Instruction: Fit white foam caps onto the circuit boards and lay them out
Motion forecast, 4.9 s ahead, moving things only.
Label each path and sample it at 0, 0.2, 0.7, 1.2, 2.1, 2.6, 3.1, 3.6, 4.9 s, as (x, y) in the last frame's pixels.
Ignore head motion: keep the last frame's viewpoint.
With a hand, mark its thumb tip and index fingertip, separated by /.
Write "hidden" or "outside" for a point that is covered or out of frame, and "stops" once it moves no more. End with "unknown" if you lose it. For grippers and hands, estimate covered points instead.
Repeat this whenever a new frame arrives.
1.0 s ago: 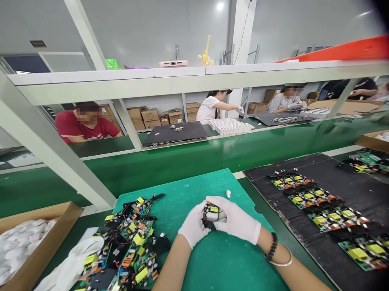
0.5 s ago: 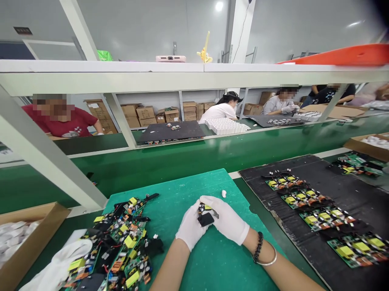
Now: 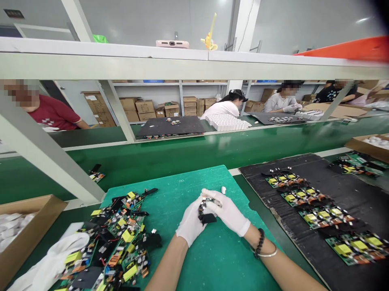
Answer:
right hand: (208, 205)/(203, 190) (211, 215)/(204, 194) (210, 213)/(203, 192) (210, 211)/(202, 191) (208, 210)/(201, 192) (213, 213)/(203, 194) (211, 215)/(204, 198) (213, 212)/(204, 201) (210, 206)/(203, 201)

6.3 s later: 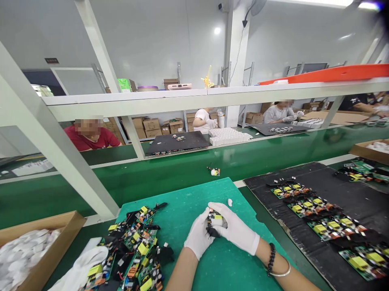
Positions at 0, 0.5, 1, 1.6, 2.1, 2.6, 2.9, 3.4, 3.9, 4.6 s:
circuit board with yellow transformer and black flap: (215, 221) (216, 219) (214, 220) (208, 211) (207, 210) (212, 209) (215, 208) (217, 208) (213, 210) (220, 209)
left hand: (209, 208)/(215, 211) (209, 207)/(217, 210) (210, 209)/(216, 208) (202, 206)/(202, 196) (198, 205)/(201, 198) (205, 207)/(203, 196) (202, 206)/(202, 197) (202, 204)/(207, 198) (200, 205)/(204, 197) (205, 205)/(207, 198)
right hand: (217, 225)/(209, 206) (217, 227)/(209, 204) (218, 226)/(209, 203) (213, 230)/(211, 226) (218, 229)/(210, 221) (223, 211)/(216, 215) (220, 225)/(215, 209) (221, 227)/(209, 210) (214, 225)/(212, 217) (220, 216)/(218, 217)

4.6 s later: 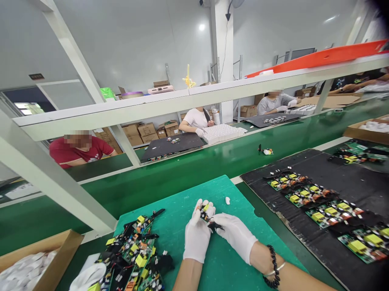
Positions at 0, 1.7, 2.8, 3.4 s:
circuit board with yellow transformer and black flap: (207, 215) (203, 178) stops
circuit board with yellow transformer and black flap: (141, 221) (134, 231) (223, 200) (224, 209)
left hand: (200, 208)/(202, 201) (193, 214)/(202, 212) (196, 208)/(198, 202) (196, 208)/(198, 202)
right hand: (215, 218)/(213, 219) (144, 239)/(133, 222) (224, 205)/(223, 192) (224, 205)/(225, 195)

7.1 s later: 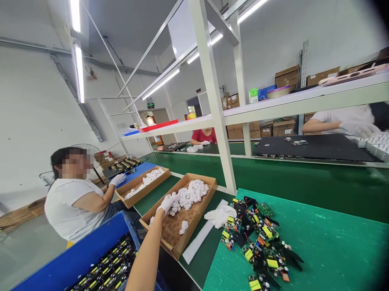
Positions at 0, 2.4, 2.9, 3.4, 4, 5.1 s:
bunch of white foam caps: hidden (382, 234) outside outside outside outside

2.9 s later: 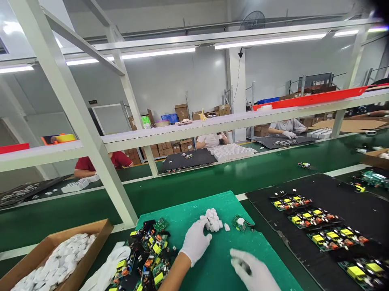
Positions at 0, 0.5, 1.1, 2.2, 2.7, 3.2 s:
bunch of white foam caps: (212, 220) (213, 211) stops
left hand: (209, 234)/(209, 219) (201, 217)/(201, 214) (200, 215)/(201, 212) (207, 218)/(209, 215) (204, 217)/(208, 214) (203, 218)/(207, 214)
right hand: (237, 262)/(230, 252) (218, 209)/(216, 204) (226, 214)/(224, 210) (217, 214)/(215, 218) unknown

